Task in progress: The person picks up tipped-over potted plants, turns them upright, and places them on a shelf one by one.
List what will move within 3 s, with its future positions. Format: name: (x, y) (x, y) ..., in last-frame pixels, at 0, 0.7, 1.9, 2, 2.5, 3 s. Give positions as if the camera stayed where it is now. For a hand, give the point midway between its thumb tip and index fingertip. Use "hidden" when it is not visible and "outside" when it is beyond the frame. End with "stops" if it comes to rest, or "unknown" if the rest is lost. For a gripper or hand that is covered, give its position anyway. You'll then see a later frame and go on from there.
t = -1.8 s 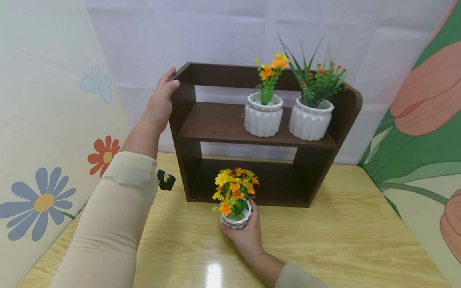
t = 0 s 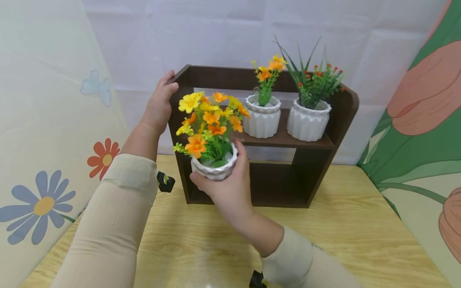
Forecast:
white pot with bushy yellow and orange flowers: (213, 146) (209, 111) (211, 93) (211, 94) stops
right hand: (206, 155) (202, 119) (203, 97) stops

